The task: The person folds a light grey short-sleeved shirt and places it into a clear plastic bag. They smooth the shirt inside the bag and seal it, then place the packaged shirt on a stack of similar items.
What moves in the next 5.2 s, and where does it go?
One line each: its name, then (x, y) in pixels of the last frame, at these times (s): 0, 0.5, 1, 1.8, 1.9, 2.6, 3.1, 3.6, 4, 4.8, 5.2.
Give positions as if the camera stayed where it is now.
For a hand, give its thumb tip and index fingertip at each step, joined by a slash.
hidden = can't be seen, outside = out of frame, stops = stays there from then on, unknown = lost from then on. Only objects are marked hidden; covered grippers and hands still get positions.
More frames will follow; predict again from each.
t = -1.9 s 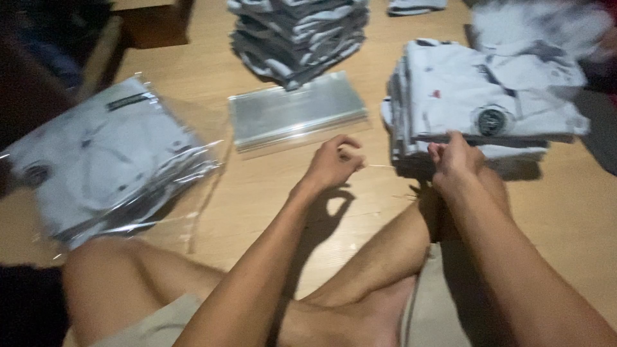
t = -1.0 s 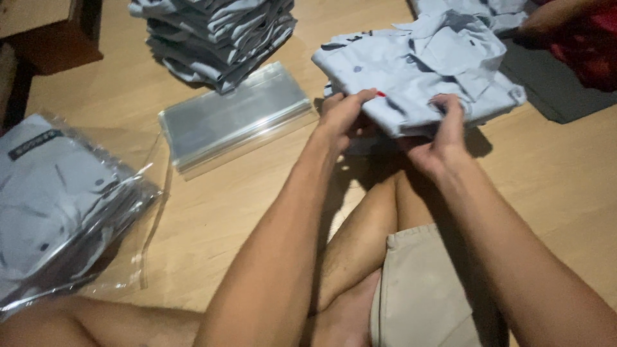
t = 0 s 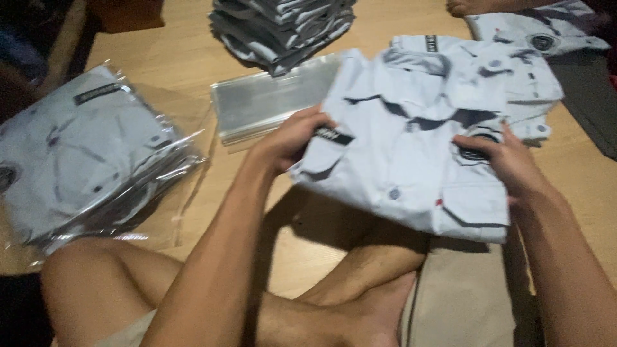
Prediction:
folded light grey shirt: (410, 145) (293, 195) (291, 193) (292, 189) (292, 193) (290, 193) (292, 193) (288, 192) (284, 173) (286, 186) (286, 185)
left hand: (335, 128)/(339, 119) (244, 208)/(223, 210) (226, 145)/(223, 153) (235, 145)/(222, 141) (237, 143)/(223, 143) (217, 140)/(216, 145) (226, 138)/(221, 138) (238, 210)/(227, 221) (230, 191)/(221, 196) (239, 202)/(220, 213) (235, 168)/(234, 179)
right hand: (456, 142)/(468, 118) (346, 184)/(358, 167) (336, 132)/(345, 129) (342, 122)/(352, 115) (340, 126)/(348, 126) (339, 126)/(344, 128) (356, 137)/(361, 136) (335, 213)/(355, 196) (342, 183)/(359, 172) (338, 182)/(364, 200) (322, 159)/(335, 171)

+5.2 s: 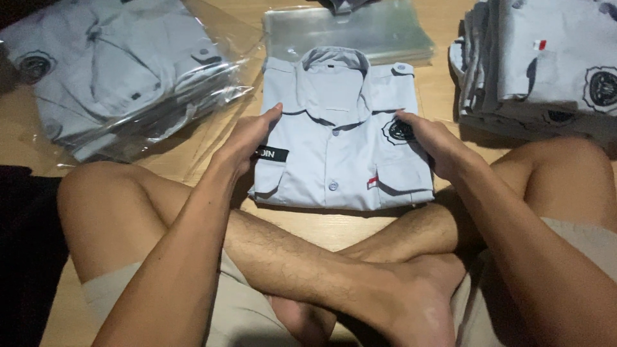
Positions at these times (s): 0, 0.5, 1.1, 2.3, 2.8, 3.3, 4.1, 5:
folded light grey shirt: (338, 135) (342, 121) (345, 123) stops
left hand: (291, 101)/(281, 118) (282, 110)/(261, 93) (297, 70)/(302, 74) (337, 138)/(335, 136) (346, 140)/(341, 153) (260, 150)/(262, 159) (277, 132)/(286, 132) (283, 130)/(290, 155)
right hand: (386, 111)/(393, 130) (404, 106)/(419, 101) (404, 126)/(425, 117) (362, 151)/(357, 142) (364, 140)/(363, 142) (477, 149)/(476, 131) (424, 151)/(430, 152) (417, 151)/(425, 145)

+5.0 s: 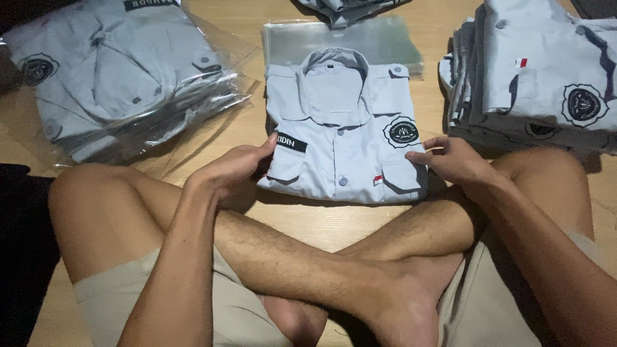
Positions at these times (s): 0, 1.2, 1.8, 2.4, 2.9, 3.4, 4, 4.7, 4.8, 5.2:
left hand: (279, 136)/(286, 160) (276, 144)/(266, 145) (283, 172)/(272, 167) (276, 162)/(260, 162) (267, 69)/(268, 82) (279, 65)/(279, 80) (283, 68)/(276, 72) (276, 69)/(271, 71) stops
right hand: (408, 159)/(415, 154) (403, 141)/(416, 135) (414, 142)/(424, 141) (419, 136)/(429, 146) (408, 82)/(421, 90) (409, 71)/(406, 74) (402, 65)/(405, 78) (395, 63)/(408, 69) (402, 61)/(410, 68) (407, 62)/(418, 65)

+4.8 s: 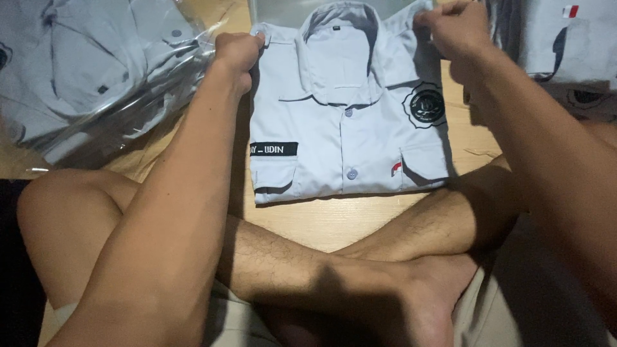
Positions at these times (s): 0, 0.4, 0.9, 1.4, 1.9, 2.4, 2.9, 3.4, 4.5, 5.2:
folded light grey shirt: (348, 111) (348, 111) (348, 111) (349, 111) (348, 110) (351, 111) (350, 112) (351, 110) (352, 100) (345, 99)
left hand: (264, 36)/(265, 40) (266, 35)/(264, 38) (265, 38)/(264, 38) (265, 40)/(263, 39) (265, 37)/(262, 39) (264, 38)/(266, 47) (260, 91)/(262, 97) (265, 41)/(249, 49) (264, 36)/(248, 45) (290, 110)/(270, 80)
right hand: (417, 15)/(427, 25) (423, 17)/(436, 20) (408, 26)/(405, 21) (417, 15)/(412, 18) outside/(445, 40) (435, 17)/(437, 52) (433, 54)/(449, 60) (420, 24)/(431, 38) (433, 26)/(438, 36) (388, 111)/(404, 86)

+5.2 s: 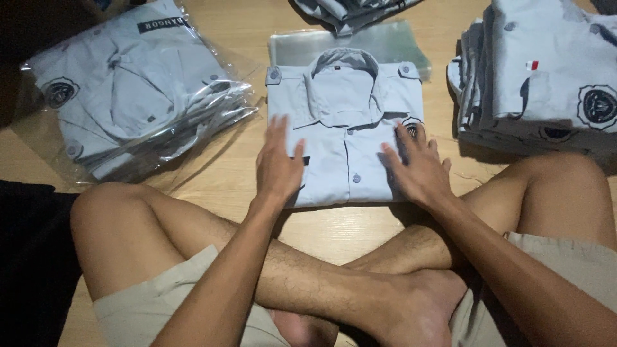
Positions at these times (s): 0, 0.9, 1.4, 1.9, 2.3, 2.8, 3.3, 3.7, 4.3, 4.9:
left hand: (301, 140)/(285, 115) (275, 84)/(267, 87) (269, 86)/(271, 97) (284, 138)/(261, 138) (287, 148)/(273, 144) (280, 149)/(273, 157) (281, 157)/(281, 160) (280, 163)/(272, 161) (294, 185)/(282, 189) (287, 203)/(287, 179)
right hand: (384, 142)/(398, 123) (415, 77)/(417, 90) (418, 89)/(423, 91) (416, 148)/(434, 148) (420, 156)/(424, 155) (421, 155)/(432, 155) (416, 148)/(425, 149) (420, 149)/(430, 144) (431, 155)/(440, 150) (428, 155)/(439, 150)

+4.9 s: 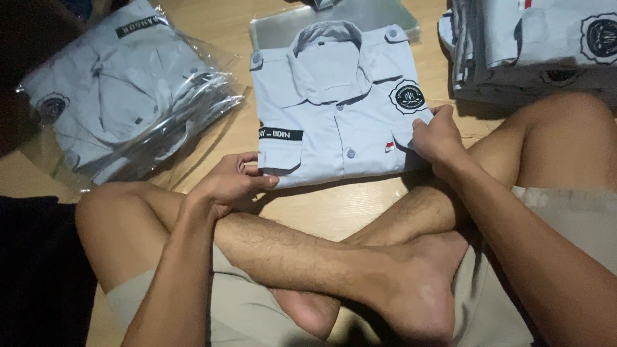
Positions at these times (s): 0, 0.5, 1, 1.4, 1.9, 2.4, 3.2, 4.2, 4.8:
clear plastic bag: (133, 112) (133, 112) (133, 112) (133, 112) (133, 112) (133, 112) (133, 112) (271, 94) (338, 67)
left hand: (279, 185)/(277, 162) (284, 186)/(279, 173) (278, 158)/(277, 172) (272, 150)/(267, 159) (272, 144)/(270, 159) (329, 141)/(303, 123) (338, 119)/(316, 100) (325, 106)/(341, 76) (333, 106)/(332, 91)
right hand: (422, 118)/(435, 112) (423, 121)/(434, 113) (425, 113)/(437, 115) (427, 97)/(426, 110) (418, 99)/(430, 98) (343, 138)/(363, 114) (343, 116)/(361, 90) (342, 109)/(339, 108) (358, 85)/(343, 80)

